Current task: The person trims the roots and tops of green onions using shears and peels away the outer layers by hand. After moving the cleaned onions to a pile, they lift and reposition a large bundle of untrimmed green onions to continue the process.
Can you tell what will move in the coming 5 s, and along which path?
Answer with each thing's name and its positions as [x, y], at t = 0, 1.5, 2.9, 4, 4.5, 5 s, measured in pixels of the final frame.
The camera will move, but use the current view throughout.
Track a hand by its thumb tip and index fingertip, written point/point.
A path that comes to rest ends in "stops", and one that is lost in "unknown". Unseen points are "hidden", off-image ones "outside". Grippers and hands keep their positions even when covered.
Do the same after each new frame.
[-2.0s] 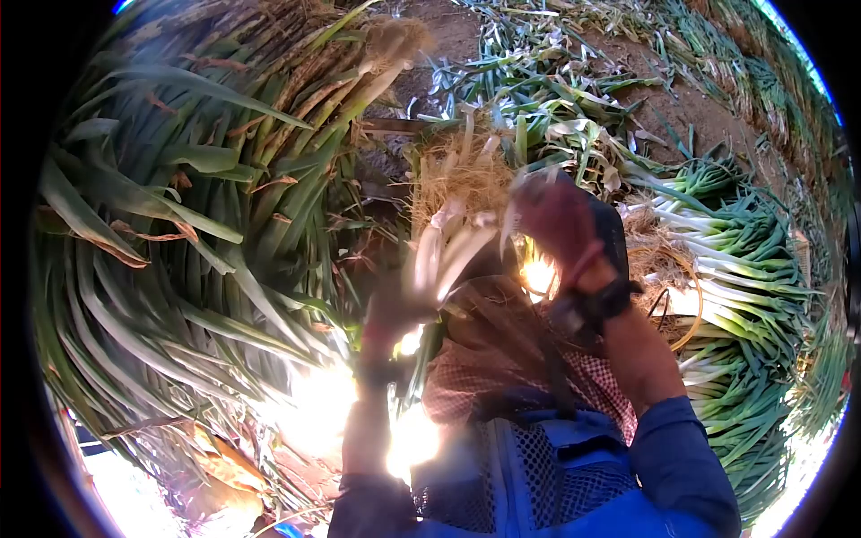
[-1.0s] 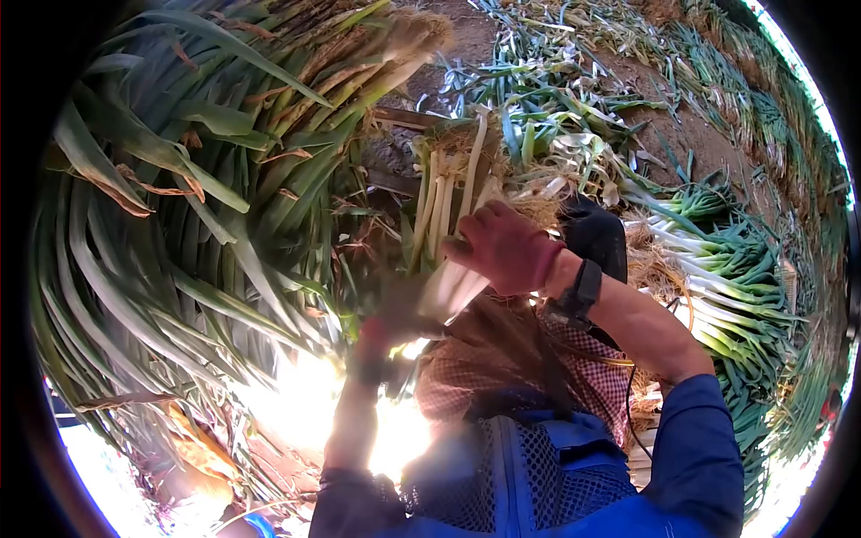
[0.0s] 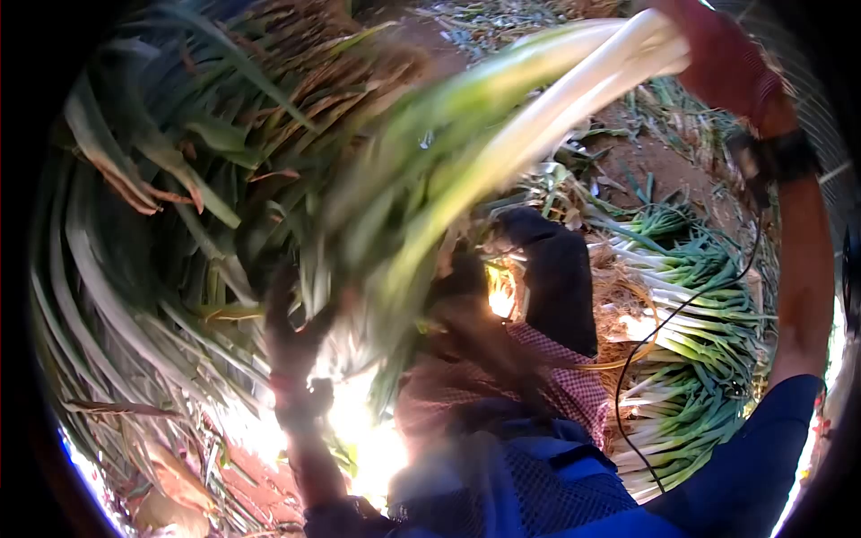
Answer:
first bunch of green onions: [484, 141] [674, 165] [698, 384] hidden hidden hidden
single green onion: hidden hidden [575, 180] [575, 180] [567, 178] [665, 147]
left hand: [336, 307]/[294, 258] [547, 247]/[545, 247] [458, 273]/[456, 267] [465, 275]/[459, 269] [459, 277]/[453, 274] [463, 271]/[458, 269]
right hand: [658, 55]/[647, 12] [798, 180]/[783, 137] [688, 383]/[681, 379] [608, 248]/[607, 251] [552, 248]/[555, 242] [726, 191]/[721, 190]

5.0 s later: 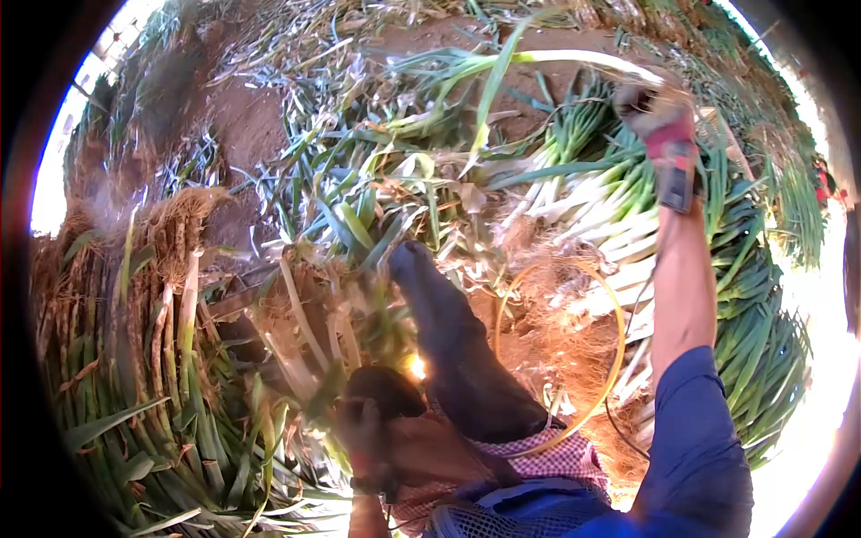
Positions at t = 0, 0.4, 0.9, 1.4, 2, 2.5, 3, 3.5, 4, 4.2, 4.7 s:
single green onion: [525, 56] [763, 180] [746, 262] [819, 270] hidden hidden hidden hidden hidden hidden hidden
second bunch of green onions: [312, 350] [312, 350] [312, 350] [312, 350] [312, 350] [312, 350] [314, 386] [314, 415] [319, 408] [317, 408] [317, 401]
left hand: [367, 399]/[362, 399] [365, 398]/[361, 396] [365, 403]/[363, 399] [366, 402]/[363, 398] [318, 425]/[299, 415] [338, 438]/[309, 420] [328, 403]/[315, 389] [320, 477]/[305, 466] [316, 418]/[302, 417] [305, 419]/[301, 418] [314, 387]/[307, 381]
right hand: [647, 76]/[638, 76] [826, 253]/[819, 237] [767, 331]/[762, 313] [823, 343]/[822, 326] [488, 345]/[484, 319] [363, 347]/[356, 342] [313, 356]/[320, 345] [294, 372]/[314, 348] [301, 371]/[319, 350] [300, 373]/[313, 363] [299, 370]/[304, 364]

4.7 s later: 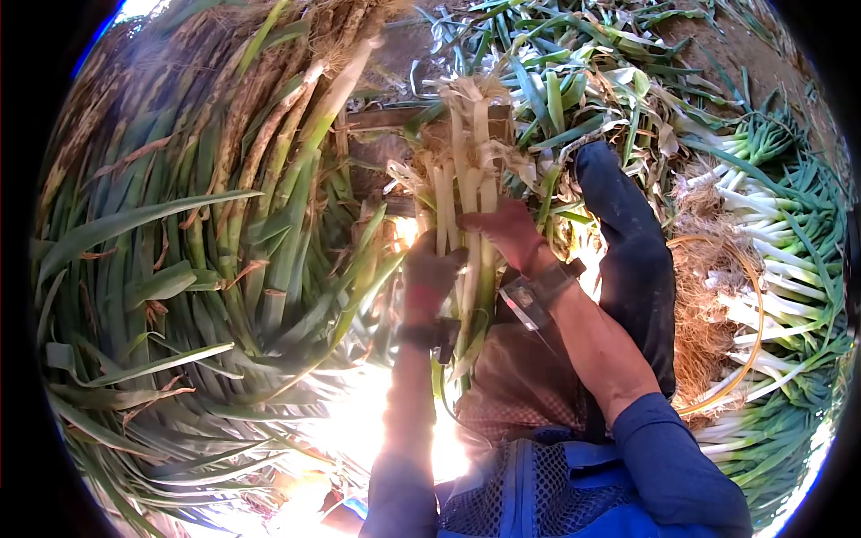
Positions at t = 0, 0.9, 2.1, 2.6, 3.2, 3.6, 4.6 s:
second bunch of green onions: [457, 262] [440, 281] [374, 382] [421, 428] [434, 425] [439, 427] [399, 406]
left hand: [463, 244]/[453, 235] [438, 286]/[409, 274] [368, 328]/[364, 295] [425, 342]/[444, 292] [435, 338]/[439, 285] [482, 365]/[459, 291] [431, 316]/[409, 282]
right hand: [463, 217]/[467, 214] [462, 245]/[454, 241] [402, 377]/[406, 340] [444, 377]/[452, 351] [458, 355]/[471, 306] [443, 344]/[461, 284] [427, 440]/[448, 376]

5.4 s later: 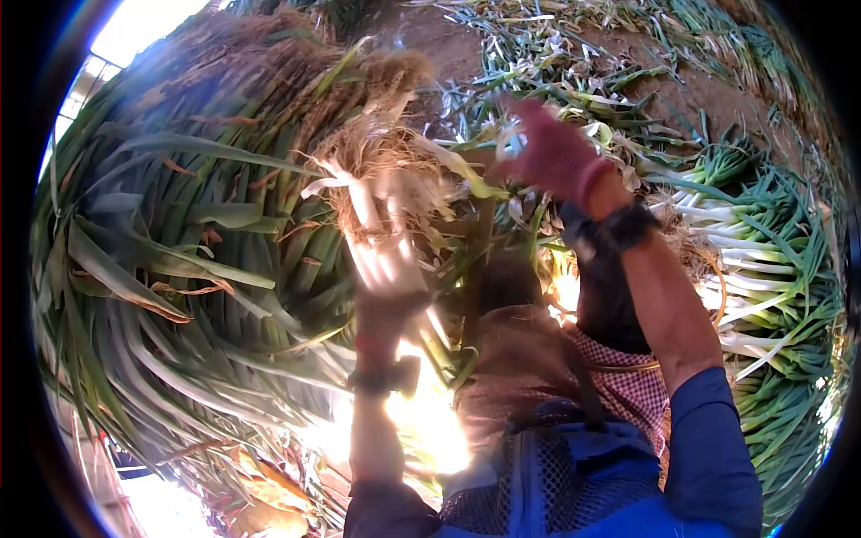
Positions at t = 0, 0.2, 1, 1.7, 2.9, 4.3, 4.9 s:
second bunch of green onions: [394, 282] [396, 289] [383, 307] [383, 334] [352, 340] [454, 319] [497, 38]
left hand: [419, 290]/[414, 280] [430, 319]/[418, 298] [413, 319]/[410, 319] [411, 362]/[393, 323] [388, 365]/[379, 311] [483, 334]/[478, 282] [394, 333]/[384, 313]
right hand: [497, 167]/[499, 110] [431, 283]/[428, 255] [515, 121]/[499, 112] [501, 39]/[498, 39] [471, 127]/[479, 120] [462, 294]/[458, 282] unknown

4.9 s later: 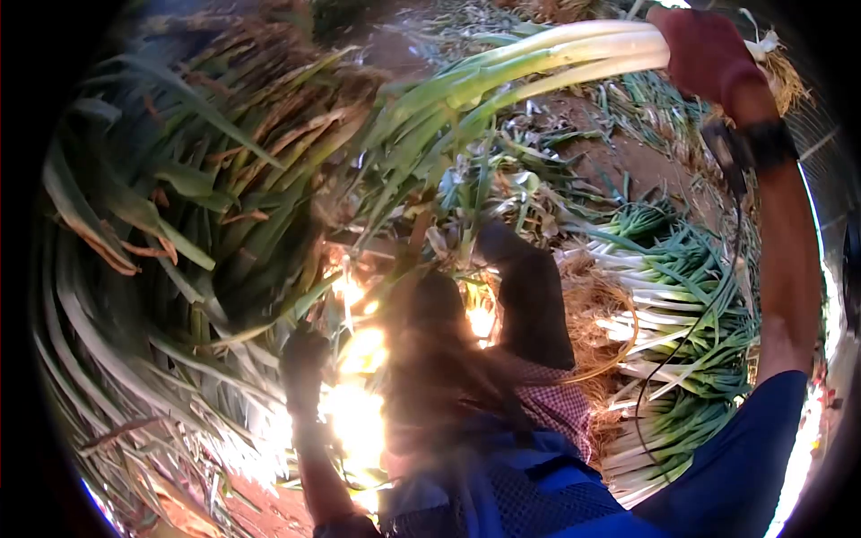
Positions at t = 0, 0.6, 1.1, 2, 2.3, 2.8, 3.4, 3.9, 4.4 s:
second bunch of green onions: [491, 81] [578, 159] [745, 167] hidden hidden hidden hidden hidden hidden
metal shears: hidden hidden hidden hidden hidden hidden [471, 333] [470, 329] [496, 265]
loose yellow-green onion leaf: hidden hidden hidden hidden [307, 301] [307, 301] [307, 301] [257, 383] [361, 149]
left hand: [320, 342]/[310, 322] [438, 306]/[431, 293] [473, 317]/[473, 305] [469, 317]/[465, 308] [519, 357]/[513, 346] [434, 324]/[421, 301] [335, 269]/[317, 249] [352, 358]/[335, 346] [376, 183]/[376, 171]
right hand: [673, 38]/[660, 21] [724, 129]/[727, 123] [801, 284]/[809, 282] [662, 332]/[666, 331] [588, 287]/[589, 273] [470, 359]/[471, 354] [474, 359]/[478, 357] [469, 350]/[471, 349] [505, 286]/[495, 289]

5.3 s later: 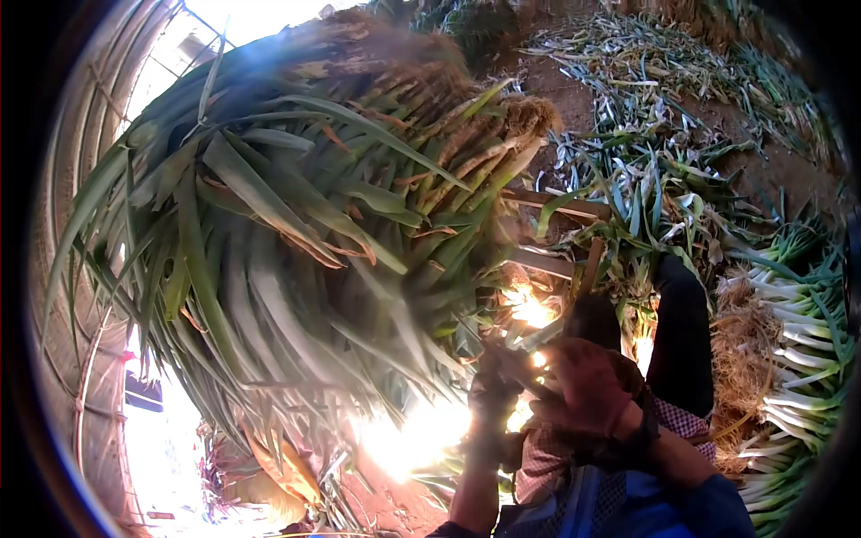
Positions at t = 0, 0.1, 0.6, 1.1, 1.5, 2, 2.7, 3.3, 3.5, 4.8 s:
metal shears: [527, 377] [514, 372] [547, 343] [580, 345] [585, 339] [580, 328] [581, 312] [592, 325] [592, 327] [613, 327]
bundle of untrimmed green onions: hidden hidden [208, 97] [208, 97] [220, 91] [197, 90] [225, 92] [226, 108] [217, 112] [505, 338]
left hand: [490, 363]/[503, 342] [490, 372]/[506, 348] [339, 365]/[293, 344] [194, 298]/[162, 265] [205, 299]/[194, 280] [102, 269]/[66, 252] [180, 206]/[161, 193] [203, 218]/[184, 221] [202, 215]/[184, 220] [497, 489]/[495, 485]
right hand: [540, 391]/[544, 345] [529, 397]/[531, 346] [551, 379]/[549, 342] [578, 369]/[574, 345] [584, 363]/[581, 342] [587, 352]/[580, 337] [589, 335]/[584, 324] [596, 345]/[592, 330] [595, 350]/[592, 332] [616, 339]/[605, 319]

